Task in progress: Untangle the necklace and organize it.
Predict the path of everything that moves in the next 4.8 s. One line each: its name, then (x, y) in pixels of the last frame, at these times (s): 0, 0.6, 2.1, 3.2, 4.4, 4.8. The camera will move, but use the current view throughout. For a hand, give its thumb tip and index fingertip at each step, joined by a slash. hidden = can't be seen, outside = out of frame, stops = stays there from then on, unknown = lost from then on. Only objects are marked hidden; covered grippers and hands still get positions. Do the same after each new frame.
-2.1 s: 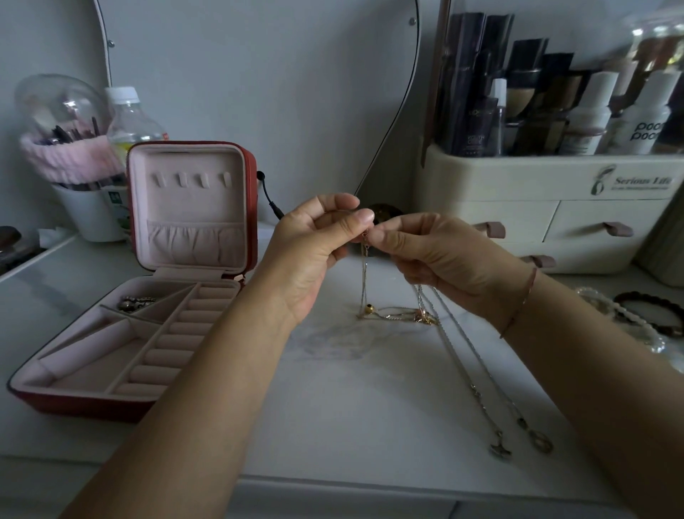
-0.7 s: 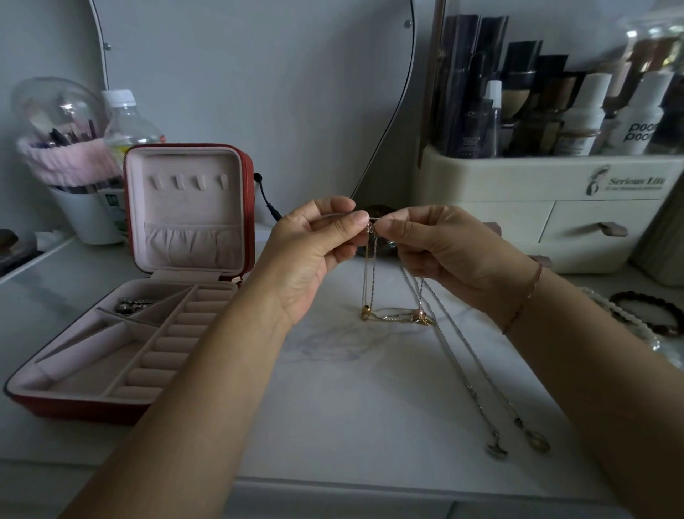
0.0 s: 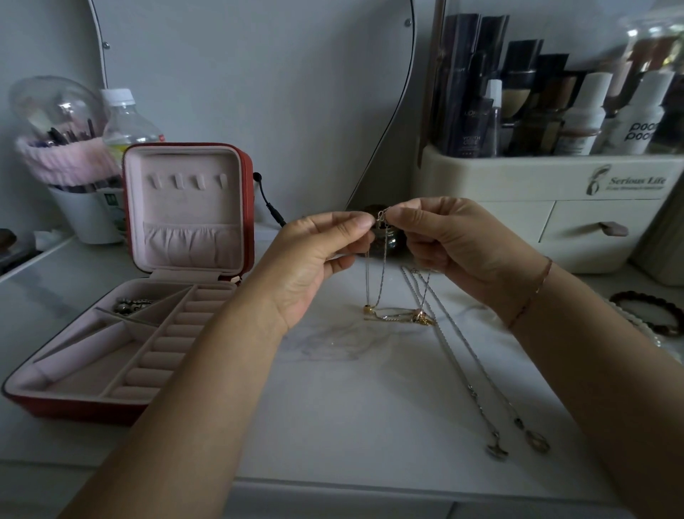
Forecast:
tangled gold and silver necklaces with bead pendants: (379, 303) (381, 308) (405, 296) (400, 288) (360, 299) (369, 306)
left hand: (369, 222)/(374, 220) (380, 227)/(389, 229) (363, 264)/(351, 272) (414, 278)/(414, 272) (344, 232)/(360, 233) (371, 268)/(370, 271)
right hand: (391, 216)/(389, 225) (384, 226)/(371, 236) (413, 181)/(398, 184) (412, 182)/(392, 188) (371, 317)/(373, 304) (384, 289)/(377, 291)

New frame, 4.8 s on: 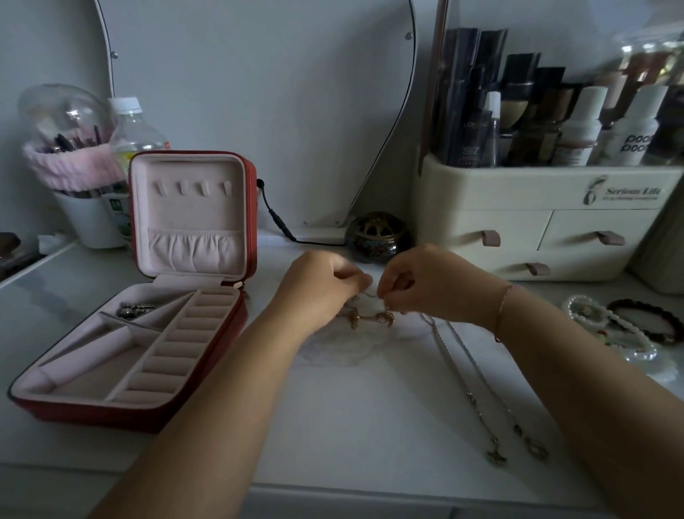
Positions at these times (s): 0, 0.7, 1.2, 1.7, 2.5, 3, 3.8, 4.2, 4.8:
tangled gold and silver necklaces with bead pendants: (370, 312) (372, 300) (366, 293) (366, 276) (368, 289) (376, 292) (369, 282) (372, 284) (368, 264)
left hand: (372, 275)/(371, 278) (371, 269)/(377, 275) (363, 237)/(372, 245) (332, 222)/(343, 229) (375, 239)/(368, 247) (393, 244)/(393, 255) (361, 223)/(351, 232) (362, 240)/(368, 236) (313, 205)/(331, 225)
right hand: (385, 296)/(377, 297) (399, 275)/(379, 283) (378, 267)/(372, 277) (385, 242)/(390, 246) (383, 231)/(375, 247) (396, 216)/(392, 232) (389, 236)/(383, 244) (396, 237)/(382, 238) (416, 205)/(409, 217)

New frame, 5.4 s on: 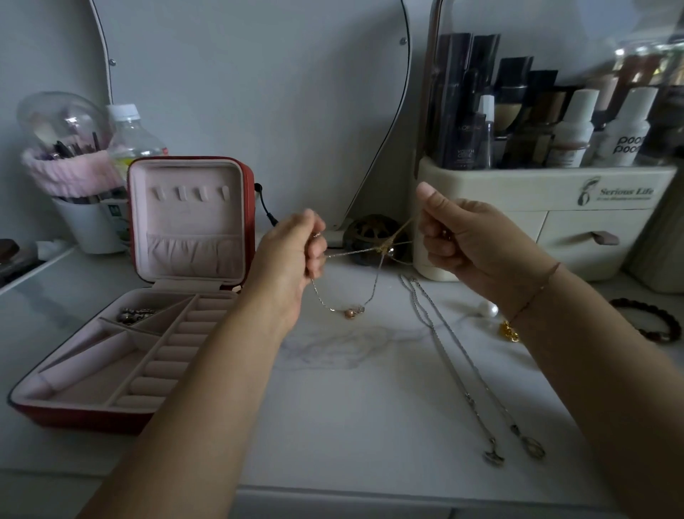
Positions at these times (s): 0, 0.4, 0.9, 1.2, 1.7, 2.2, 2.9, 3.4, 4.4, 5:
tangled gold and silver necklaces with bead pendants: (376, 271) (390, 266) (358, 267) (357, 268) (376, 271) (384, 274) (388, 293) (371, 291) (362, 293) (372, 269)
left hand: (312, 212)/(322, 228) (383, 253)/(383, 247) (314, 205)/(326, 214) (301, 204)/(311, 211) (327, 217)/(338, 227) (373, 246)/(371, 248) (413, 276)/(407, 270) (384, 251)/(380, 267) (361, 239)/(360, 257) (284, 218)/(304, 233)
right hand: (421, 188)/(434, 223) (427, 184)/(412, 194) (400, 255)/(387, 234) (402, 261)/(396, 275) (411, 206)/(397, 217) (419, 190)/(396, 199) (419, 189)/(371, 178) (399, 248)/(400, 262) (362, 252)/(371, 264) (412, 206)/(406, 222)

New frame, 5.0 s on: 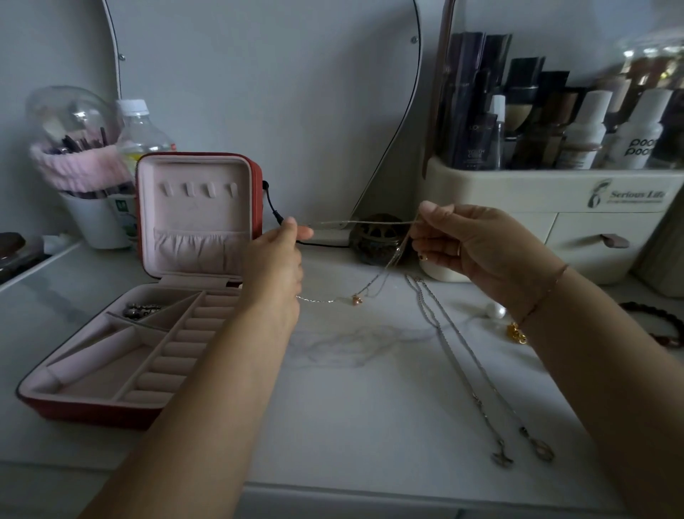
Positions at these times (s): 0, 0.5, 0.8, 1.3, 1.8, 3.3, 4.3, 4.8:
tangled gold and silver necklaces with bead pendants: (379, 269) (348, 303) (344, 303) (344, 302) (390, 262) (368, 291) (349, 301) (350, 301)
left hand: (291, 216)/(311, 231) (307, 204)/(325, 226) (315, 225)/(330, 244) (325, 252)/(332, 274) (400, 283)/(405, 277) (370, 233)/(378, 249) (379, 238)/(377, 253) (380, 237)/(376, 250)
right hand: (422, 205)/(415, 221) (419, 209)/(420, 224) (377, 295)/(379, 283) (385, 277)/(382, 276) (418, 207)/(418, 197) (388, 259)/(382, 264) (387, 258)/(388, 261) (389, 256)/(379, 263)

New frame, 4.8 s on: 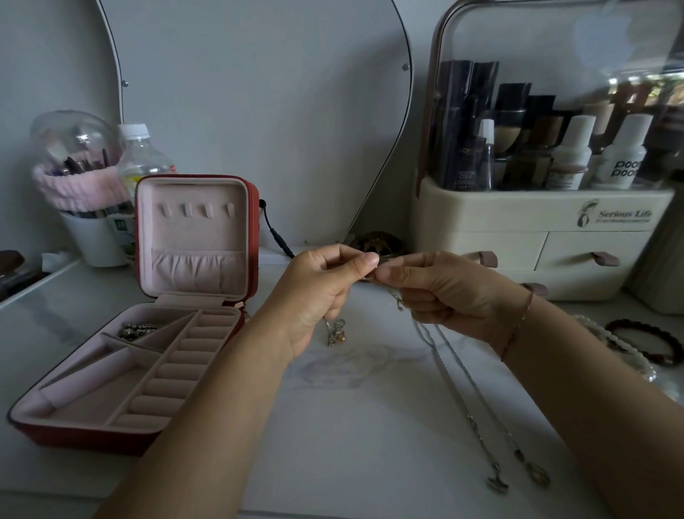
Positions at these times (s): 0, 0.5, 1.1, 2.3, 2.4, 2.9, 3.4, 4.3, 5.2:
tangled gold and silver necklaces with bead pendants: (344, 321) (373, 309) (377, 303) (340, 324) (340, 323) (340, 305) (336, 309) (336, 311) (341, 285)
left hand: (374, 257)/(370, 270) (361, 247)/(363, 266) (368, 240)/(358, 259) (358, 238)/(371, 251) (352, 234)/(367, 247) (335, 228)/(351, 243) (329, 219)/(345, 231) (340, 232)/(354, 247) (302, 216)/(309, 222)
right hand: (382, 277)/(373, 282) (383, 268)/(397, 284) (392, 247)/(415, 263) (362, 311)/(354, 306) (364, 334)/(359, 332) (387, 262)/(381, 285) (361, 286)/(357, 290) (378, 253)/(381, 270) (368, 297)/(400, 313)

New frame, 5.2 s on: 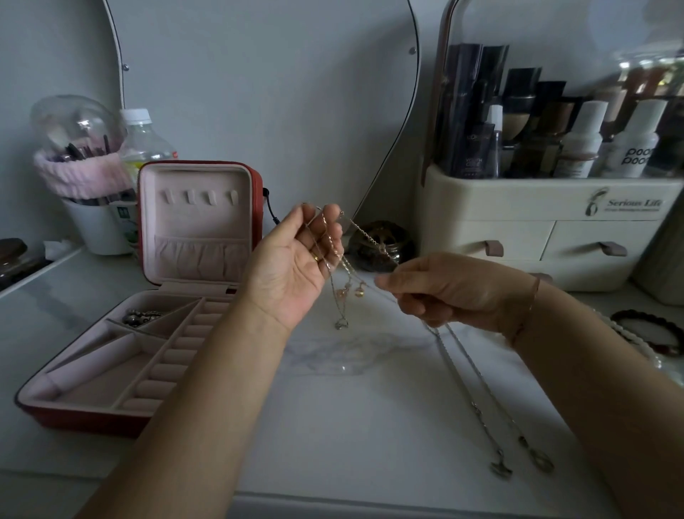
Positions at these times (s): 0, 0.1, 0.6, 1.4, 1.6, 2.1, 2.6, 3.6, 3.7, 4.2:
tangled gold and silver necklaces with bead pendants: (346, 273) (352, 274) (357, 279) (343, 285) (344, 285) (355, 282) (356, 297) (341, 297) stops
left hand: (307, 203)/(314, 209) (305, 203)/(314, 209) (341, 218)/(330, 205) (353, 230)/(339, 210) (348, 220)/(334, 207) (343, 216)/(334, 200) (355, 246)/(359, 216) (360, 242)/(367, 210) stops
right hand: (373, 284)/(406, 301) (375, 294)/(401, 306) (379, 291)/(358, 309) (347, 319)/(343, 322) (349, 316)/(351, 318) (383, 270)/(381, 265) (382, 285)/(376, 289) (340, 313)/(342, 317) (339, 313)/(341, 319) (334, 315)/(338, 316)

